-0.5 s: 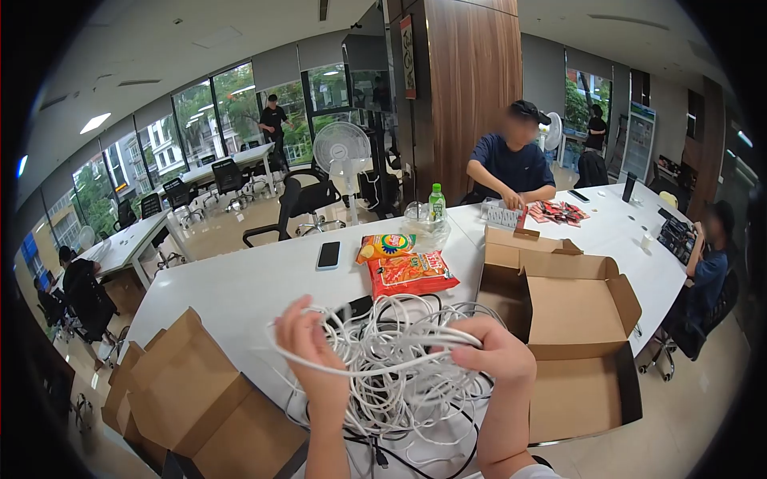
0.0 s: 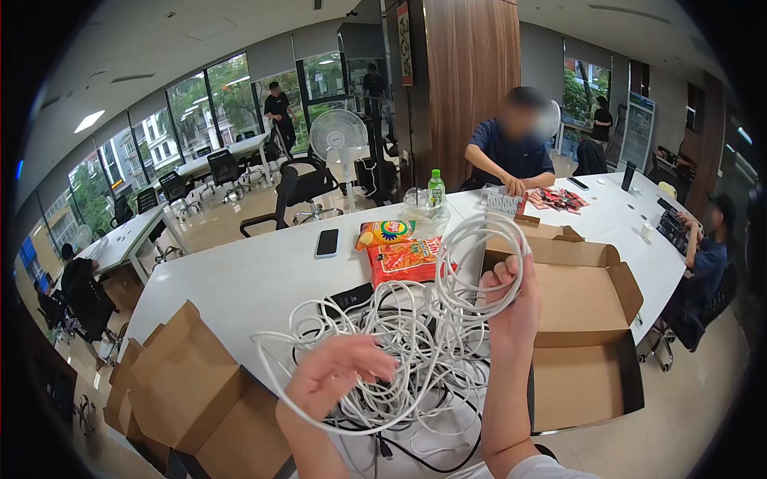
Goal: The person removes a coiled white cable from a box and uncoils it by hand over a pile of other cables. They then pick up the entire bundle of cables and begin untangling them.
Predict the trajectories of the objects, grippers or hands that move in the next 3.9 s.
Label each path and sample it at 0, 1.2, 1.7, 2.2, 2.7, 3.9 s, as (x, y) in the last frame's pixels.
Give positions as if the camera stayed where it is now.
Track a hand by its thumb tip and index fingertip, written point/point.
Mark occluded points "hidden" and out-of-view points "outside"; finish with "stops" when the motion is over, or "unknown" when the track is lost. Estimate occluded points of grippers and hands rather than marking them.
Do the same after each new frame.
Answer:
coiled white cable: (461, 293) (437, 325) (513, 278) (502, 308) (484, 348) (425, 314)
left hand: (362, 379)/(374, 340) (360, 330)/(355, 276) (296, 343)/(315, 342) (438, 398)/(455, 399) (422, 357)/(417, 315) (243, 333)/(239, 288)
right hand: (530, 255)/(512, 238) (476, 302)/(469, 319) (562, 261)/(553, 247) (572, 280)/(555, 276) (573, 315)/(533, 346) (502, 272)/(497, 262)

